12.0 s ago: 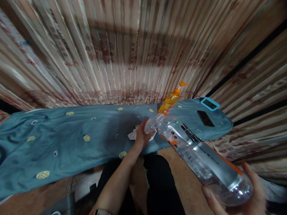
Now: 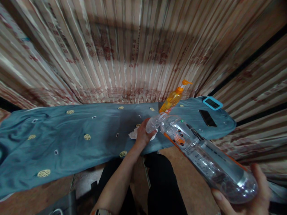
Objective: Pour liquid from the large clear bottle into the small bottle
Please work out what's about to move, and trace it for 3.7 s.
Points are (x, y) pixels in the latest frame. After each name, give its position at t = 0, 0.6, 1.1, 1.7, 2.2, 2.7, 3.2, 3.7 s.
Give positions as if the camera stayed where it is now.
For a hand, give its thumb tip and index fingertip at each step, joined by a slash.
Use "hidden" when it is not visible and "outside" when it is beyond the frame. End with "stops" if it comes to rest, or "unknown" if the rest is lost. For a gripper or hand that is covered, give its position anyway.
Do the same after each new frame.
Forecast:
right hand: (210, 183)/(258, 169) (202, 184)/(259, 169) (202, 181)/(255, 166) (201, 182)/(254, 166) (201, 181)/(254, 166) (203, 181)/(255, 166) stops

